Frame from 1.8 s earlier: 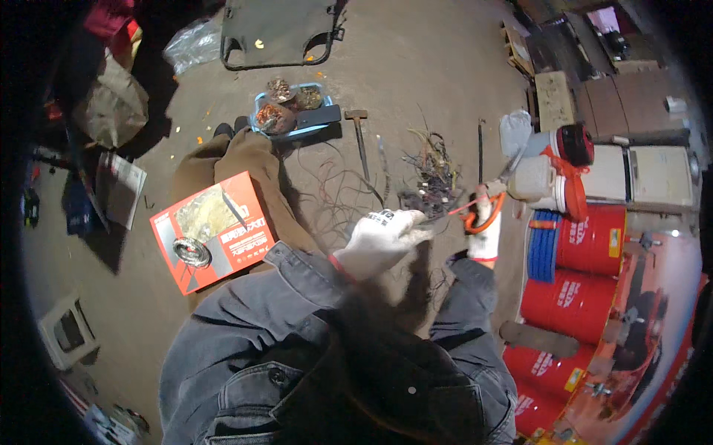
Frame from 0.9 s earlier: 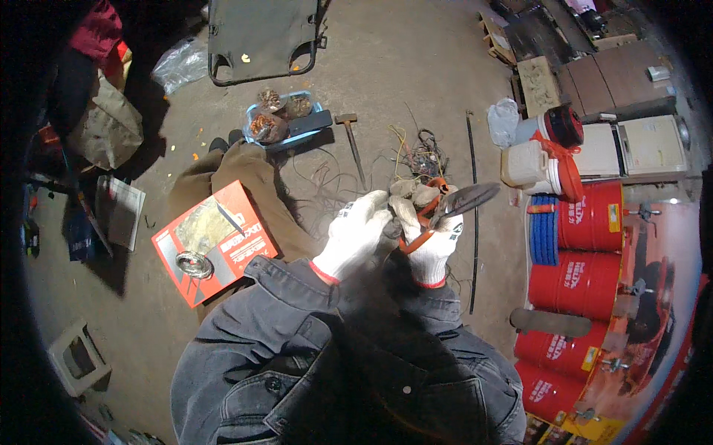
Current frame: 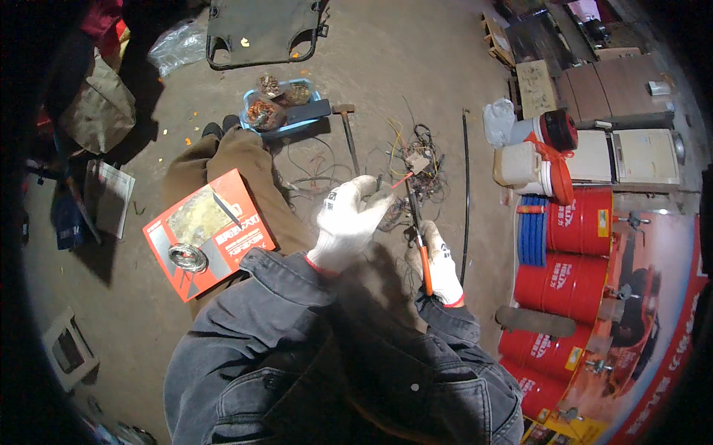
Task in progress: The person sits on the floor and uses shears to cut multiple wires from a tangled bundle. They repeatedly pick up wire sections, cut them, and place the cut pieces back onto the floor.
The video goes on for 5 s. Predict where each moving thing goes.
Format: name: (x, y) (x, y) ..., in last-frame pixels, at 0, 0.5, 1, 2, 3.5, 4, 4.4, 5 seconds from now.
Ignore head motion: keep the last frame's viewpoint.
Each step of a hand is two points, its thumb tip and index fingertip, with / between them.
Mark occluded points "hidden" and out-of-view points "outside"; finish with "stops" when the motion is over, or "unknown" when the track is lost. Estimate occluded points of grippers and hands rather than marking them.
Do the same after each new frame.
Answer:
orange-handled shears: (419, 231) (425, 223) (407, 228) (444, 209) (442, 206) (406, 204) (411, 216) (453, 195)
black wire harness with grey module: (387, 200) (397, 207) (389, 208) (395, 217) (385, 208) (369, 186) (375, 183) (409, 200)
left hand: (387, 201)/(369, 183) (397, 219)/(390, 200) (387, 217)/(380, 197) (396, 226)/(405, 218) (385, 193)/(390, 191) (328, 124)/(340, 128) (326, 122)/(348, 125) (379, 156)/(374, 125)
right hand: (414, 249)/(423, 223) (416, 237)/(420, 212) (395, 242)/(393, 237) (402, 223)/(412, 205) (410, 214)/(409, 197) (377, 212)/(396, 188) (378, 208)/(401, 191) (428, 190)/(435, 192)

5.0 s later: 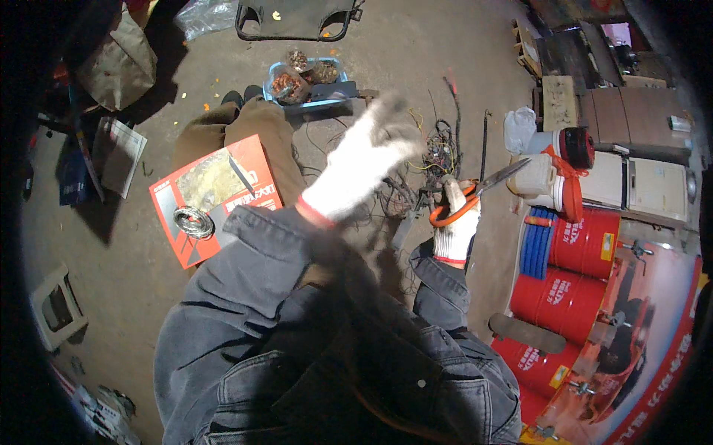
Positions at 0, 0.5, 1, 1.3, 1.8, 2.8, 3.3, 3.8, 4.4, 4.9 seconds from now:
orange-handled shears: (474, 192) (479, 187) (476, 189) (474, 181) (464, 180) (463, 190) (485, 202) (490, 199) (504, 211) (456, 195)
black wire harness with grey module: (429, 191) (432, 186) (428, 193) (435, 205) (418, 193) (419, 175) (431, 197) (429, 202) (409, 174) (394, 168)
left hand: (414, 139)/(410, 109) (417, 233)/(418, 215) (401, 195)/(382, 167) (421, 239)/(426, 185) (411, 197)/(418, 186) (417, 203)/(412, 173) (422, 221)/(422, 165) (421, 227)/(413, 184) (417, 197)/(410, 163) (404, 186)/(397, 149)
right hand: (449, 184)/(456, 188) (463, 175)/(463, 178) (471, 176)/(466, 171) (474, 165)/(467, 171) (472, 165)/(463, 162) (450, 186)/(443, 177) (473, 193)/(460, 181) (474, 194)/(474, 177) (476, 202)/(482, 196) (424, 201)/(435, 195)

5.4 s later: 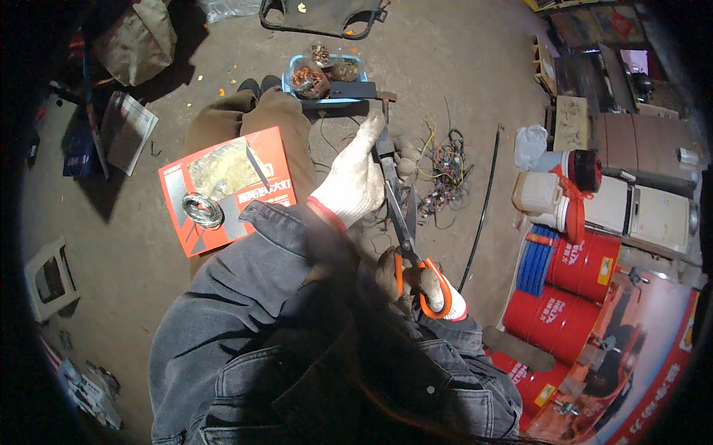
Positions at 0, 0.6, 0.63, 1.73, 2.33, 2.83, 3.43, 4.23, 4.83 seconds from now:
orange-handled shears: (410, 250) (415, 245) (415, 245) (408, 240) (411, 229) (408, 230) (399, 219) (402, 234) (377, 231)
left hand: (372, 117)/(398, 136) (379, 120)/(399, 139) (381, 121)/(399, 139) (391, 135)/(392, 137) (396, 136)/(390, 132) (393, 141)/(379, 138) (378, 142)/(382, 144) (366, 123)/(375, 131) (369, 131)/(378, 144)
right hand: (410, 263)/(406, 254) (436, 253)/(404, 280) (435, 255)/(404, 279) (418, 248)/(403, 271) (402, 246)/(403, 253) (413, 236)/(409, 268) (394, 228)/(408, 222) (404, 254)/(388, 254) (360, 231)/(363, 229)

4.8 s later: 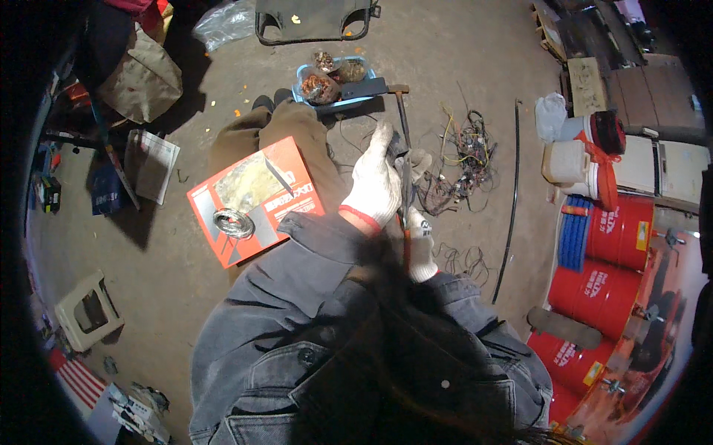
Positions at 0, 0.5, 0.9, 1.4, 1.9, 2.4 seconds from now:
orange-handled shears: (405, 220) (432, 188) (457, 184) (476, 149) (440, 165) (454, 179)
black wire harness with grey module: (398, 154) (388, 152) (403, 145) (411, 150) (411, 144) (405, 144)
left hand: (379, 125)/(391, 136) (383, 130)/(392, 132) (412, 136)/(407, 127) (422, 151)/(386, 138) (427, 139)/(393, 126) (398, 130)/(410, 126)
right hand: (389, 223)/(392, 220) (396, 208)/(401, 190) (434, 179)/(457, 169) (453, 159)/(475, 140) (419, 176)/(449, 157) (430, 199)/(439, 183)

